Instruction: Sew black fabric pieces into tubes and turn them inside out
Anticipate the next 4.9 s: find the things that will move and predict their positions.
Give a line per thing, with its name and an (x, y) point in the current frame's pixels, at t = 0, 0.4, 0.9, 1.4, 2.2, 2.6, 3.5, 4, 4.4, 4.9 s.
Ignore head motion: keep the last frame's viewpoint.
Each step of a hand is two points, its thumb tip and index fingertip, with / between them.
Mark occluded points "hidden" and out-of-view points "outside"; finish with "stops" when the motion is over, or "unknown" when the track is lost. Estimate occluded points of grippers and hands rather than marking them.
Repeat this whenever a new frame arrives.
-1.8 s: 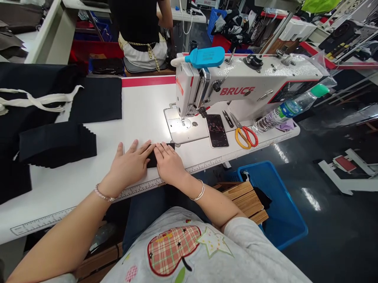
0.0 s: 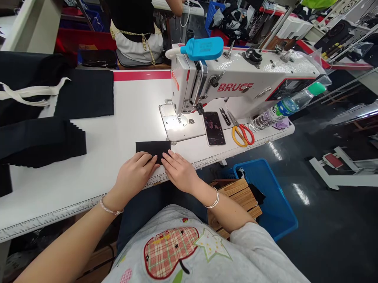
small folded black fabric piece: (153, 152) (154, 151) (156, 150) (161, 151) (162, 154) (162, 153) (143, 155) stops
left hand: (157, 166)/(158, 159) (159, 167)/(163, 165) (163, 155)/(162, 153) (162, 156)/(164, 142) (161, 155)/(166, 142) (161, 156)/(166, 142) (133, 155)/(141, 142) (144, 155)/(148, 141) (135, 168)/(140, 158) (139, 168)/(141, 165)
right hand: (167, 170)/(161, 161) (167, 172)/(161, 161) (163, 154)/(164, 149) (164, 155)/(165, 141) (168, 159)/(166, 146) (167, 171)/(166, 154) (147, 158)/(146, 145) stops

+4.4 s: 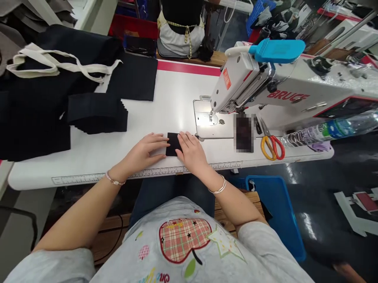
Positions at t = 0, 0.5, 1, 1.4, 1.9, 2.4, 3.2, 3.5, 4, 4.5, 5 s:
small folded black fabric piece: (177, 145) (177, 144) (178, 142) (185, 145) (186, 143) (187, 143) (188, 146) stops
left hand: (166, 154)/(171, 146) (170, 155)/(171, 153) (178, 153)/(174, 153) (182, 153)/(186, 147) (189, 155)/(188, 148) (190, 154)/(189, 149) (190, 150)/(192, 139) stops
right hand: (177, 149)/(178, 136) (176, 149)/(177, 136) (177, 150)/(178, 137) (190, 163)/(189, 148) (196, 166)/(193, 153) (195, 152)/(195, 142) (191, 153)/(193, 139) (190, 153)/(193, 138) (192, 153)/(193, 139) (197, 152)/(194, 139) (198, 152)/(195, 139)

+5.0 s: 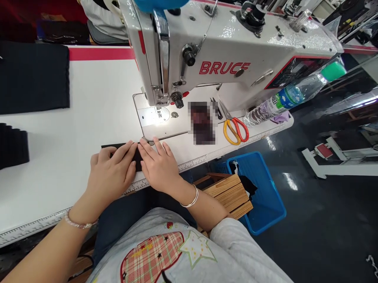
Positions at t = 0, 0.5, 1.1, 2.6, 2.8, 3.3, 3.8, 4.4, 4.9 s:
small folded black fabric piece: (133, 156) (133, 155) (132, 156) (59, 163) outside outside outside outside outside
left hand: (134, 162)/(136, 144) (134, 162)/(136, 144) (135, 163)/(137, 145) (4, 182)/(22, 153) outside outside outside outside outside

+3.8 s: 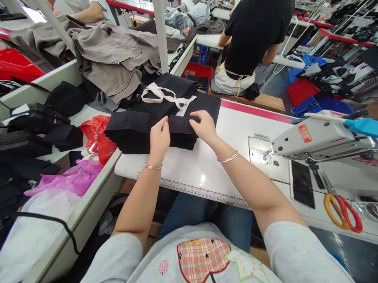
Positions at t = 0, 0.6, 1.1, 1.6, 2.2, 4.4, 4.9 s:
flat black fabric square: (207, 106) (207, 106) (207, 106) (207, 106) (207, 106) (205, 110) (200, 110)
left hand: (166, 123)/(169, 116) (163, 129)/(168, 122) (164, 128)/(169, 120) (164, 128)/(168, 120) (173, 133)/(169, 122) (226, 134)/(224, 128) (217, 132)/(211, 129)
right hand: (191, 119)/(188, 114) (172, 110)/(170, 113) unknown

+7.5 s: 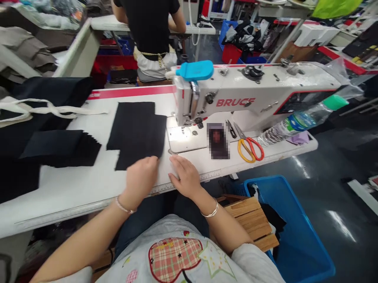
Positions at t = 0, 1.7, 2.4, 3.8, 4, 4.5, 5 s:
flat black fabric square: (142, 143) (166, 165) (166, 164) (165, 155) stops
thin stack of black fabric squares: (131, 122) (106, 106) stops
red and yellow scissors: (246, 142) (246, 142) (246, 142) (248, 144) (252, 155) (152, 177) (141, 170)
left hand: (159, 165)/(159, 166) (139, 143)/(140, 133) (121, 164)/(121, 153) (136, 149)/(134, 146) unknown
right hand: (172, 173)/(170, 158) (187, 187)/(180, 183) (186, 185)/(177, 182) (251, 152)/(256, 146) (246, 162)/(254, 164) (145, 171)/(152, 190) (137, 166)/(140, 181)

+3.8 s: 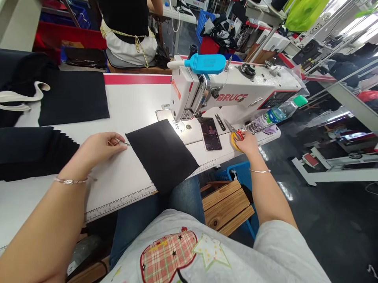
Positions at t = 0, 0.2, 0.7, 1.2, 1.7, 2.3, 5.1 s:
red and yellow scissors: (234, 135) (241, 145) (157, 175) (140, 168) (134, 167) (128, 163) (215, 190)
loose black thread: (127, 145) (126, 145) (124, 145) (120, 143) (117, 141) (117, 141) hidden
right hand: (237, 142)/(241, 137) (236, 151)/(242, 152) (149, 170)/(158, 188) (134, 165)/(142, 181) (130, 163)/(138, 180) (124, 159)/(132, 174) (211, 187)/(207, 197)

